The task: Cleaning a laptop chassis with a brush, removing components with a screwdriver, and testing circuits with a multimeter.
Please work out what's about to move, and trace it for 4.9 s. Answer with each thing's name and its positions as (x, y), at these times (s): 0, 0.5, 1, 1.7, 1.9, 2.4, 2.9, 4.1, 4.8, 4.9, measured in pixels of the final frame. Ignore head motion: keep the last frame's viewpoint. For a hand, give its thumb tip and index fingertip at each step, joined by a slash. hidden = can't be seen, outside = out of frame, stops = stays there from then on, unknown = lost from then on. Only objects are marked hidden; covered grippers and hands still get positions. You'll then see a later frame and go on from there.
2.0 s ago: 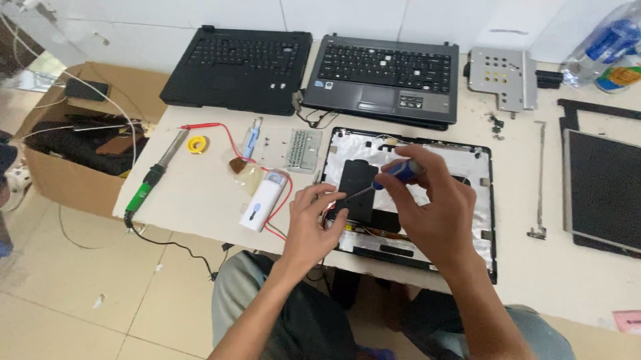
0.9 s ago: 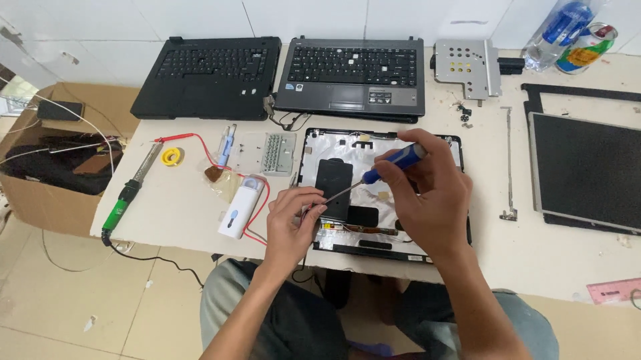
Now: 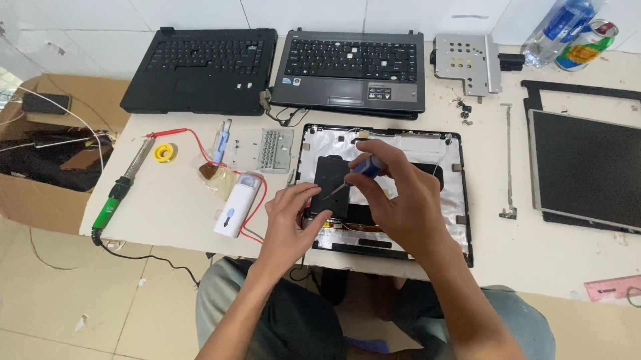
blue-handled screwdriver: (359, 172) (347, 173) (343, 170) (335, 172) (328, 171) (328, 174) (334, 168) (332, 171) stops
black digital multimeter: (330, 187) (331, 187) (329, 190) (332, 202) stops
left hand: (330, 212)/(321, 189) (329, 210)/(326, 192) (332, 206)/(328, 188) (339, 182)/(335, 162) (331, 181)/(337, 163) (330, 184)/(339, 170) (336, 184)/(341, 171) (332, 187)/(331, 176) (335, 195)/(334, 173) (340, 195)/(329, 171)
right hand: (350, 177)/(359, 138) (338, 180)/(338, 144) (325, 176)/(341, 140) (319, 173)/(331, 149) (335, 170)/(321, 150) (331, 171)/(323, 144) (328, 174)/(328, 147) (313, 181)/(324, 147) (331, 176)/(327, 149) (331, 175)/(328, 148)

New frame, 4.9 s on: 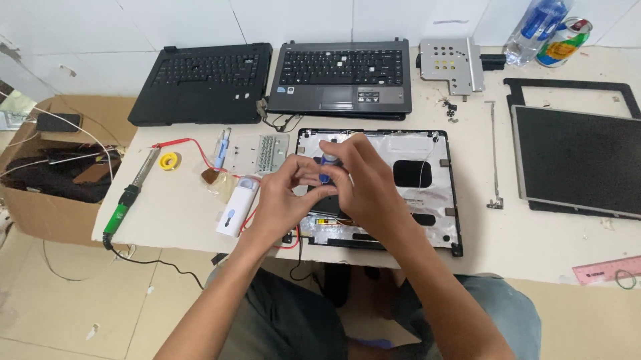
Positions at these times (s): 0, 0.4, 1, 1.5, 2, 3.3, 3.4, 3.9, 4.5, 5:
blue-handled screwdriver: (327, 168) (326, 166) (323, 172) (430, 208) (359, 224) (351, 231) (352, 233) (348, 236) (337, 239) (353, 233)
black digital multimeter: (327, 198) (327, 198) (326, 193) (324, 188) (335, 200) (329, 222) (329, 224) (329, 219) (323, 210) (323, 212)
left hand: (333, 188)/(322, 166) (328, 182)/(320, 174) (341, 209)/(313, 182) (287, 194)/(321, 188) (305, 211)/(345, 202) (300, 217)/(332, 229) (301, 218)/(330, 232) (298, 222)/(326, 227) (311, 243)/(324, 218) (314, 242)/(324, 225)
right hand: (323, 169)/(319, 143) (321, 170)/(321, 137) (312, 177)/(323, 160) (403, 205)/(403, 198) (336, 211)/(350, 195) (351, 230)/(339, 216) (347, 230)/(339, 219) (342, 229)/(341, 220) (332, 234)/(337, 230) (330, 222)/(337, 238)

